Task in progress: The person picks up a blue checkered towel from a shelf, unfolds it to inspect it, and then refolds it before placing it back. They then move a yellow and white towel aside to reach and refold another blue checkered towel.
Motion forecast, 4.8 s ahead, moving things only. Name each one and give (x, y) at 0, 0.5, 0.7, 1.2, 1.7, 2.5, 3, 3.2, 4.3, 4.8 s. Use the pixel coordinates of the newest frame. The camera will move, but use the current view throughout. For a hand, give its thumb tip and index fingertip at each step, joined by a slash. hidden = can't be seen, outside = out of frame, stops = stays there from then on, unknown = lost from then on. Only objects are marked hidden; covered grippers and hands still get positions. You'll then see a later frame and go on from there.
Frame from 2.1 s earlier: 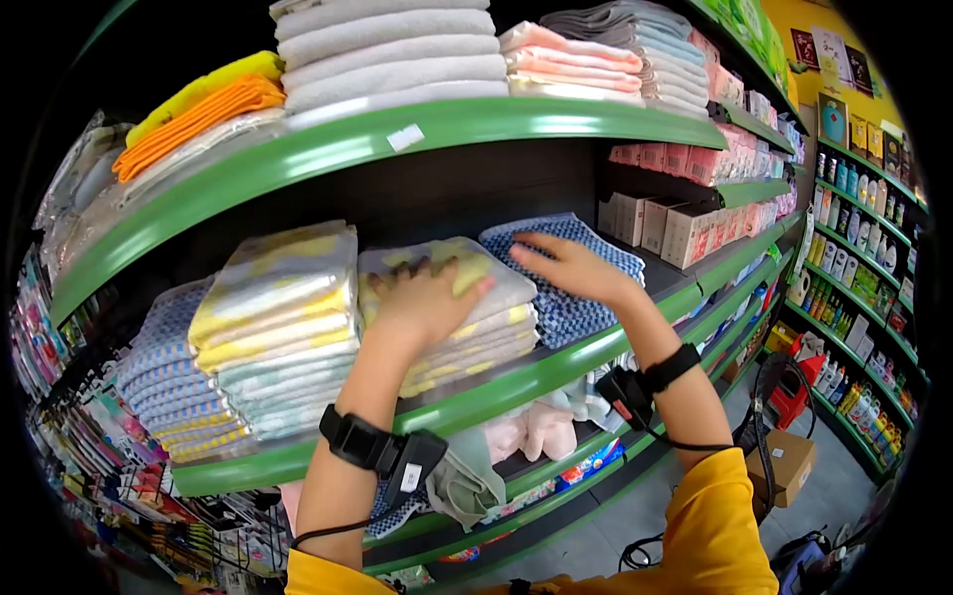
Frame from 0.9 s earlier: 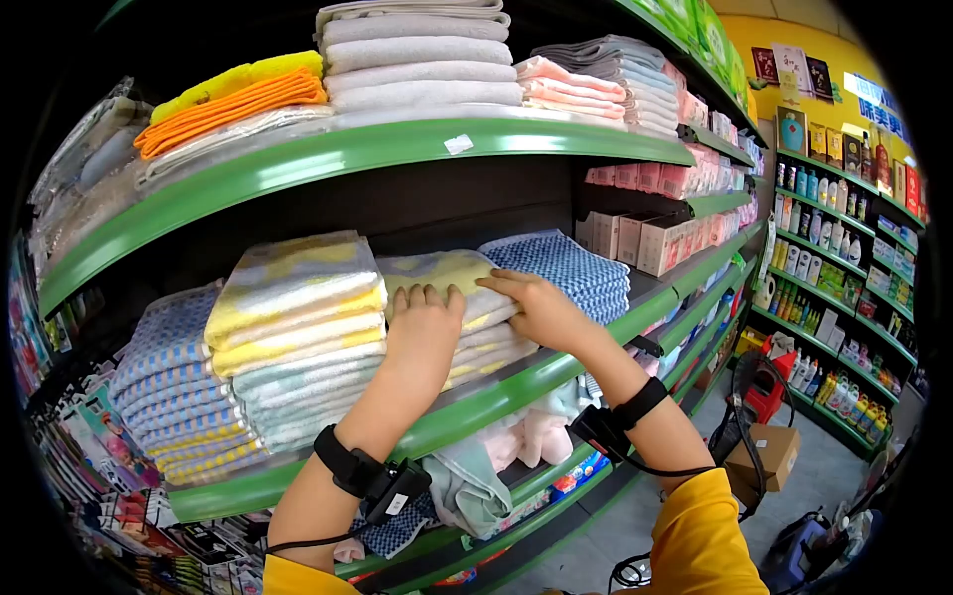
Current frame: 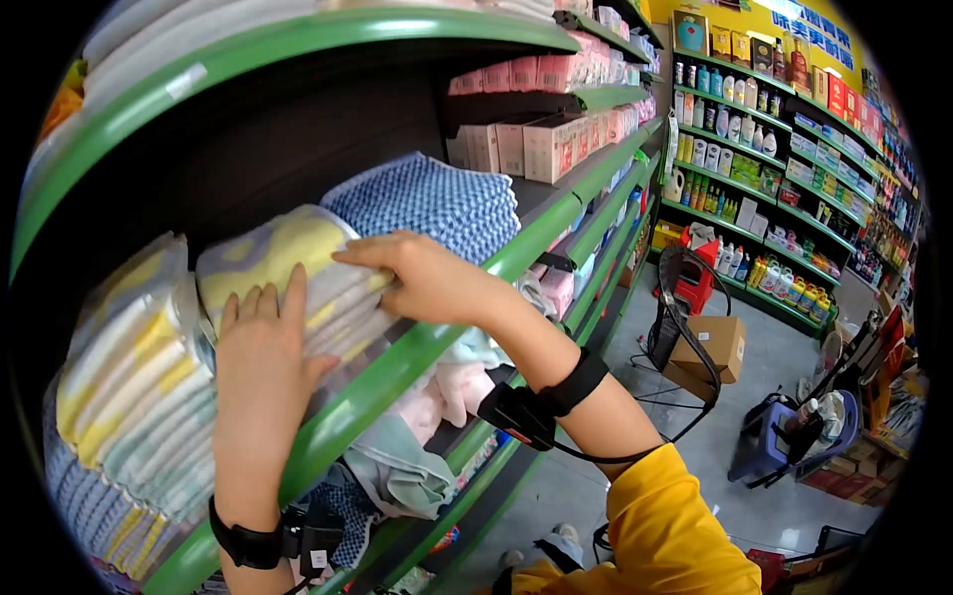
blue checkered towel: (344, 509) (344, 509) (344, 509) (344, 509) (324, 532) (333, 523) (371, 564) (455, 575) (634, 527) (650, 520)
left hand: (322, 359)/(296, 264) (319, 351)/(309, 276) (479, 418)/(489, 362) (365, 509)/(337, 471) (308, 525)/(289, 506) (292, 509)/(277, 485) (388, 559)/(378, 506) (410, 539)/(421, 506) (594, 525)/(589, 500) (628, 526)/(614, 509)
right hand: (394, 293)/(344, 250) (403, 307)/(364, 263) (451, 333)/(432, 282) (474, 490)/(461, 473) (356, 529)/(351, 495) (396, 490)/(397, 476) (463, 527)/(467, 512) (562, 502)/(552, 491) (629, 496)/(627, 497) (641, 495)/(639, 496)

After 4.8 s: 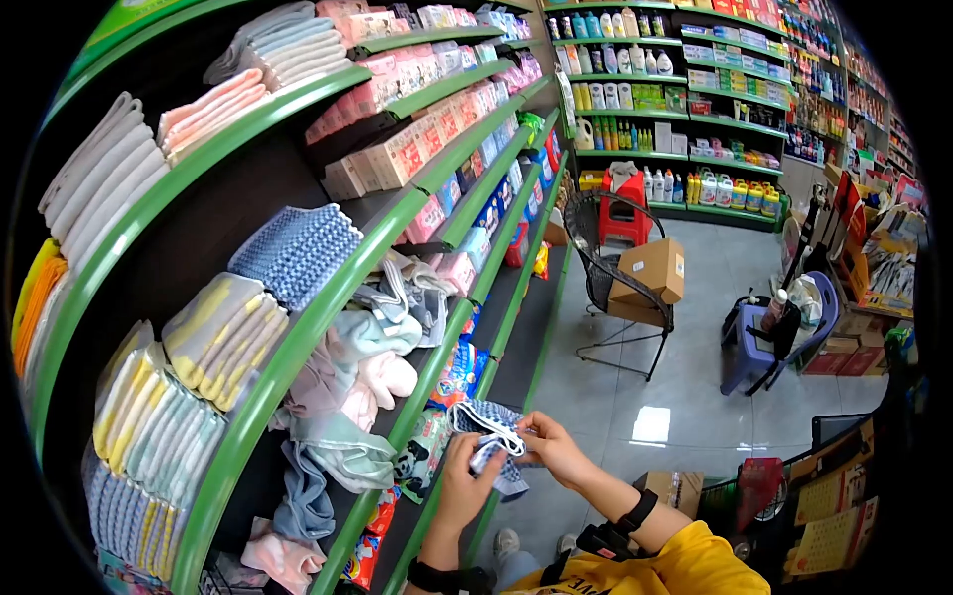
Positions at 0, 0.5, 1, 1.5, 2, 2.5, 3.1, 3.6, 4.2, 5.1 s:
blue checkered towel: (494, 443) (521, 484) (523, 445) (516, 492) (509, 464) (514, 463) (502, 474) (512, 502) (483, 484) (493, 451)
left hand: (504, 456)/(486, 442) (486, 435)/(490, 441) (512, 444)/(505, 445) (477, 445)/(486, 451) (407, 467)/(405, 456) (426, 471)/(429, 461) (495, 478)/(484, 453) (484, 471)/(482, 456) (392, 474)/(395, 464) (351, 445)/(356, 432)
right hand: (516, 426)/(518, 428) (499, 474)/(499, 439) (504, 472)/(498, 431) (513, 461)/(503, 435) (594, 385)/(591, 397) (601, 392)/(604, 392) (521, 464)/(516, 459) (495, 472)/(507, 470) (584, 478)/(586, 460) (617, 408)/(617, 395)

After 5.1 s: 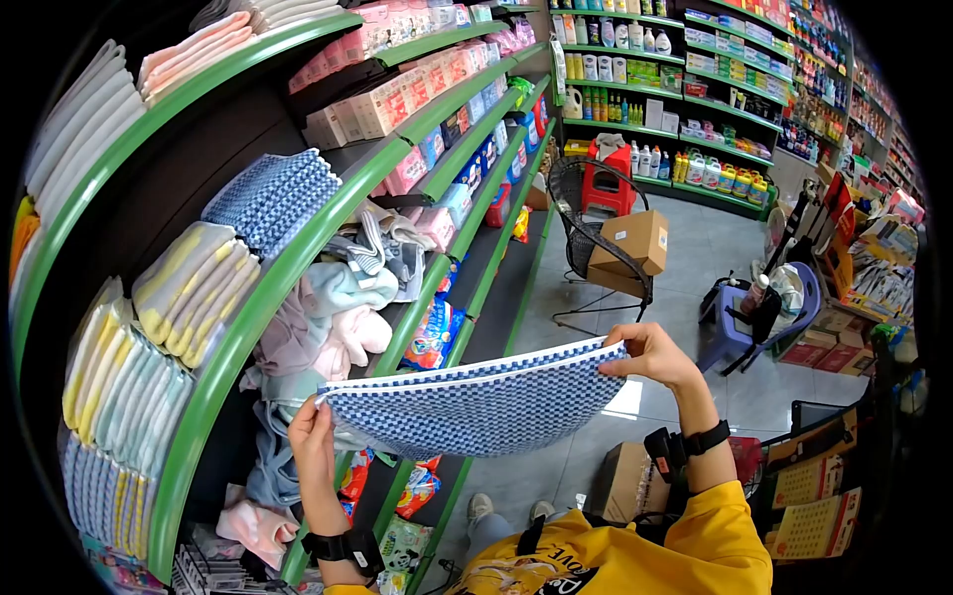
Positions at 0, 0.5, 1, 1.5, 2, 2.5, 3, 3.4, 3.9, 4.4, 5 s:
blue checkered towel: (474, 408) (477, 410) (477, 395) (487, 390) (476, 387) (482, 391) (483, 396) (499, 417) (483, 442) (503, 405) (519, 399)
left hand: (322, 403)/(328, 387) (321, 401)/(320, 385) (330, 399)/(325, 390) (339, 402)/(345, 389) (352, 394)/(351, 381) (378, 391)/(365, 361) (368, 391)/(368, 378) (417, 393)/(436, 382) (416, 403)/(433, 395) (463, 432)/(471, 413) (523, 452)/(483, 403)
right hand: (603, 369)/(603, 355) (617, 361)/(628, 343) (619, 325)/(622, 319) (627, 298)/(630, 294) (618, 299)/(624, 298) (603, 309)/(609, 307) (610, 322)/(616, 321) (605, 401)/(599, 378) (524, 396)/(525, 396) (535, 349)/(517, 337) (529, 328)/(515, 312)

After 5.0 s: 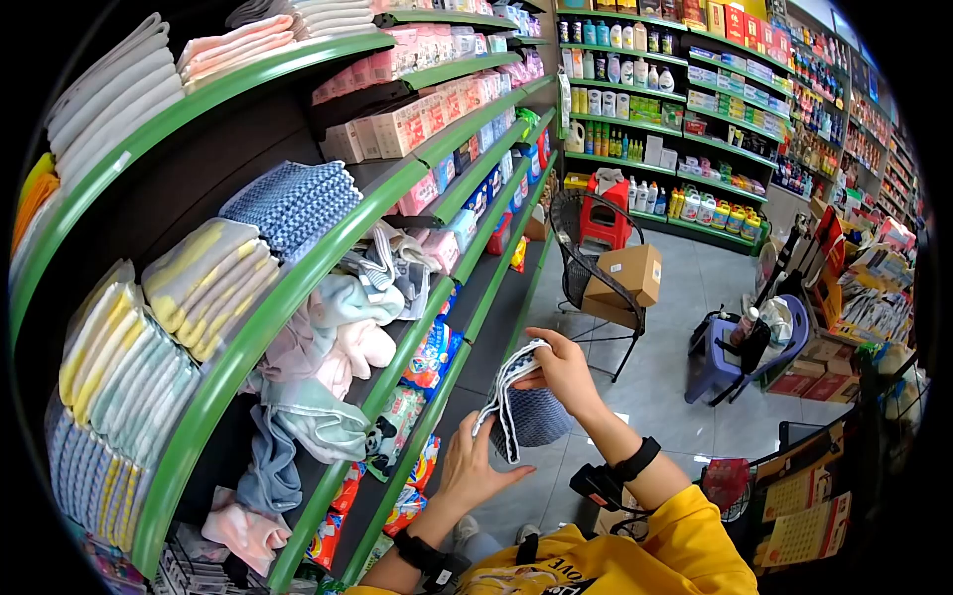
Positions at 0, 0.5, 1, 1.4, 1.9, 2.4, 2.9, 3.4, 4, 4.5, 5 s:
blue checkered towel: (526, 412) (514, 418) (517, 445) (506, 436) (498, 417) (489, 420) (484, 392) (491, 434) (497, 416) (480, 403) (504, 432)
left hand: (527, 463)/(491, 415) (471, 432)/(465, 417) (466, 436)/(462, 425) (448, 425)/(448, 413) (425, 397)/(425, 385) (411, 373)/(396, 329) (448, 449)/(447, 397) (444, 412)/(439, 386) (443, 400)/(453, 385) (491, 403)/(498, 395) (488, 423)/(487, 410)
right hand: (539, 346)/(525, 331) (553, 348)/(535, 344) (581, 382)/(582, 392) (575, 378)/(570, 392) (560, 381)/(578, 361) (538, 380)/(518, 361) (527, 329)/(509, 325) (539, 404)/(524, 387) (539, 365)/(533, 357) (501, 419)/(496, 391) (511, 394)/(508, 386)

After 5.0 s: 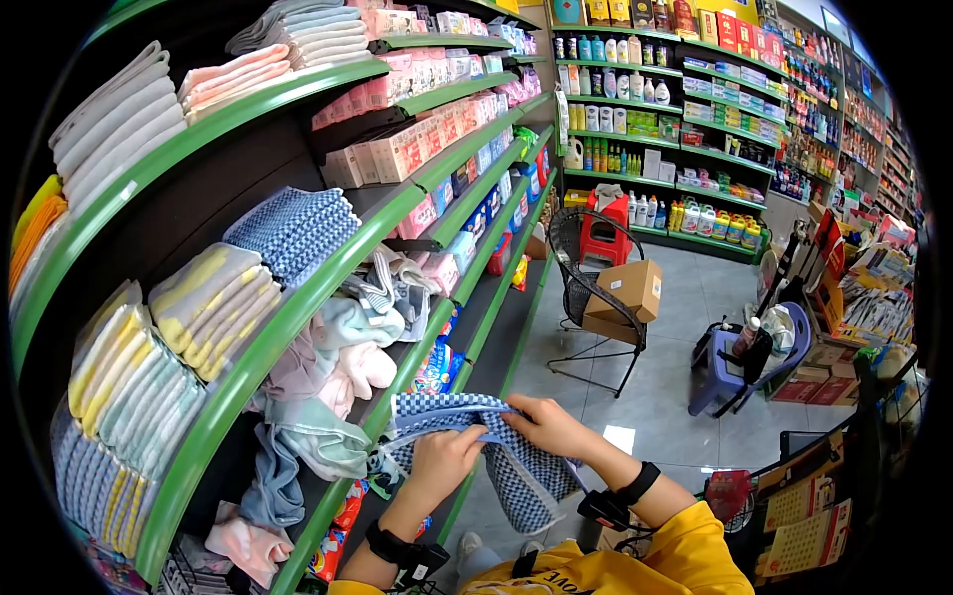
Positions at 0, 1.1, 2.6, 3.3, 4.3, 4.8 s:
blue checkered towel: (499, 451) (502, 475) (511, 461) (478, 453) (487, 446) (498, 447)
left hand: (483, 442)/(482, 430) (475, 438)/(478, 428) (485, 448)/(484, 438) (467, 426)/(464, 420) (446, 434)/(443, 430) (445, 434)/(442, 430)
right hand: (505, 414)/(503, 406) (494, 438)/(494, 421) (510, 449)/(505, 432) (525, 432)/(513, 413) (578, 421)/(578, 409) (586, 412)/(587, 400)

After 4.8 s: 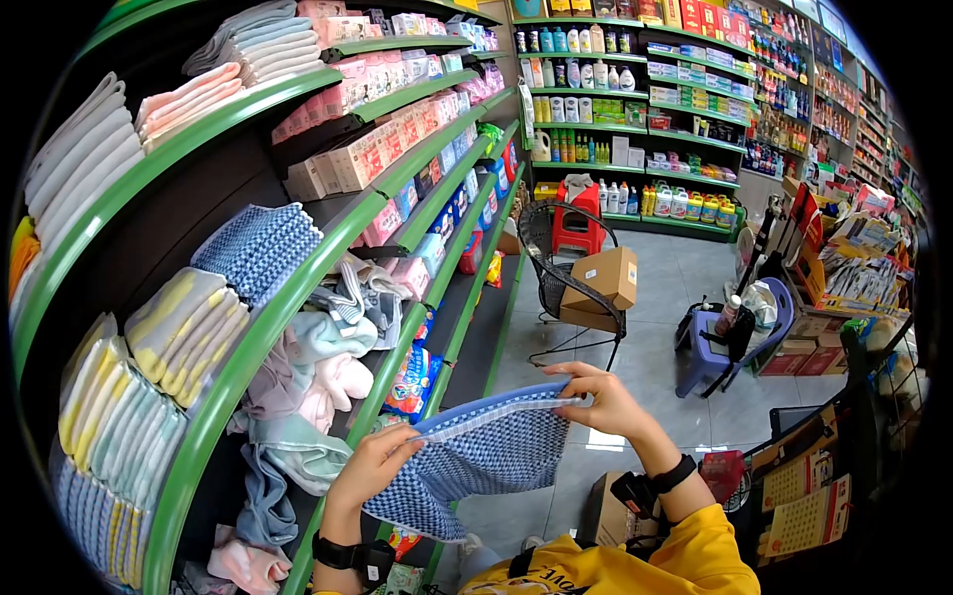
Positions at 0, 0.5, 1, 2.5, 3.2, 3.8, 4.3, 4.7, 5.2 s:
blue checkered towel: (474, 452) (471, 448) (500, 463) (504, 481) (494, 465) (489, 480) (488, 479) (493, 482) (495, 482)
left hand: (419, 443)/(416, 438) (418, 443)/(414, 438) (497, 463)/(486, 448) (490, 449)/(500, 447) (500, 444)/(497, 431) (490, 444)/(488, 435) (487, 443)/(479, 410) (495, 447)/(491, 421) (497, 448)/(493, 431)
right hand: (561, 410)/(561, 398) (562, 388)/(562, 379) (509, 434)/(510, 423) (524, 430)/(529, 401) (521, 442)/(518, 417) (512, 446)/(519, 434) (520, 442)/(527, 436) (512, 437)/(519, 429) (510, 439)/(515, 430)

